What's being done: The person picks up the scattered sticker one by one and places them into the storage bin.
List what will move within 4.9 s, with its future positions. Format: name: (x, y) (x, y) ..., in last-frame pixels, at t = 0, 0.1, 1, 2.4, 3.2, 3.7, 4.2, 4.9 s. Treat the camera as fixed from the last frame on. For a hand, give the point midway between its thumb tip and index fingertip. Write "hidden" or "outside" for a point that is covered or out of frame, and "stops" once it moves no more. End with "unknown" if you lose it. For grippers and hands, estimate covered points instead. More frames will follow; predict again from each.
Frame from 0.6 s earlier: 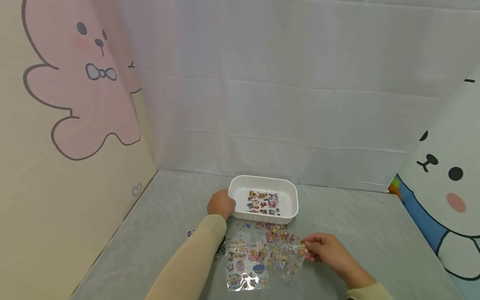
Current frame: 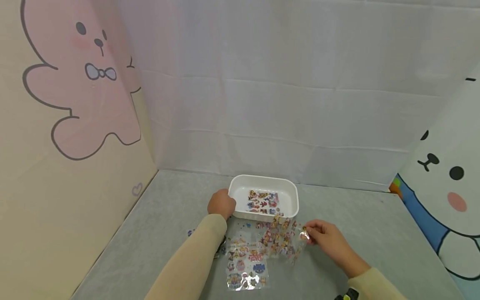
clear sticker sheet with small orange and yellow cartoons: (285, 238) (287, 233) (282, 202) (269, 198) (266, 200) (262, 203) stops
right hand: (304, 228) (305, 225) (302, 197) (285, 188) (280, 195) (284, 194) (287, 197) (287, 211)

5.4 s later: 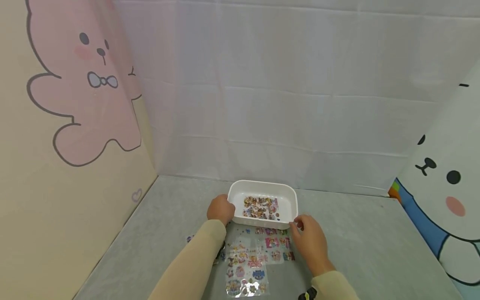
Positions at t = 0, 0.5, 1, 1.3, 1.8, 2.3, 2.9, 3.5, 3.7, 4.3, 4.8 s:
right hand: (292, 224) (291, 232) (285, 231) (284, 230) (287, 231) (287, 232) (288, 235) (287, 234) (288, 234) (289, 237) (290, 239)

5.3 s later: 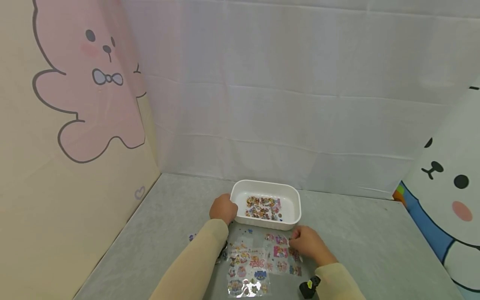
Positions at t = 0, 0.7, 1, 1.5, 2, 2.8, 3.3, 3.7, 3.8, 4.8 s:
clear sticker sheet with pink square pictures: (282, 253) (283, 254) (282, 254) (283, 253) (286, 237) (277, 203) (269, 200) (268, 200) (269, 201) (266, 207)
right hand: (292, 242) (294, 240) (294, 240) (294, 239) (298, 220) (291, 191) (283, 190) (283, 189) (284, 190) (279, 200)

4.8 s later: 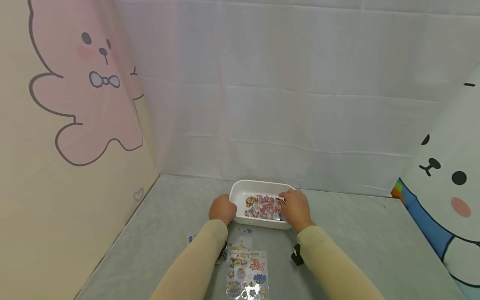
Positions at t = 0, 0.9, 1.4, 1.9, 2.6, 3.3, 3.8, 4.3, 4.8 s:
right hand: (278, 199) (275, 202) (266, 218) (256, 238) (249, 255) (252, 263) (256, 265) (257, 263) (256, 261)

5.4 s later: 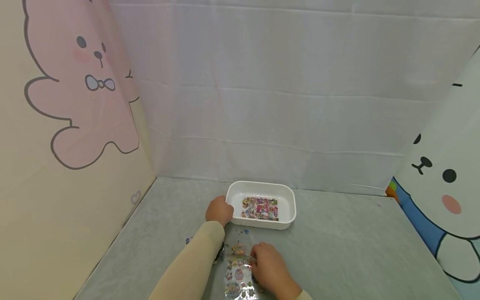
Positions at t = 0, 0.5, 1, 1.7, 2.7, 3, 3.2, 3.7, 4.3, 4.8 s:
clear sticker sheet with red logo and blue badge: (245, 277) (245, 278) (246, 276) (254, 268) (264, 229) (262, 217) (262, 209) (261, 202) (261, 204) (259, 207)
right hand: (252, 263) (252, 258) (255, 255) (265, 248) (274, 215) (273, 204) (274, 197) (272, 189) stops

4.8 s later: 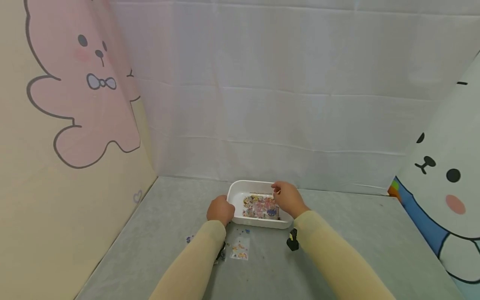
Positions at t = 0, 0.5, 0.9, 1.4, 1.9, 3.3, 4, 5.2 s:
left hand: (228, 203) (228, 203) (229, 203) (222, 200) (208, 210) (197, 246) stops
right hand: (272, 190) (274, 195) (284, 194) (295, 195) stops

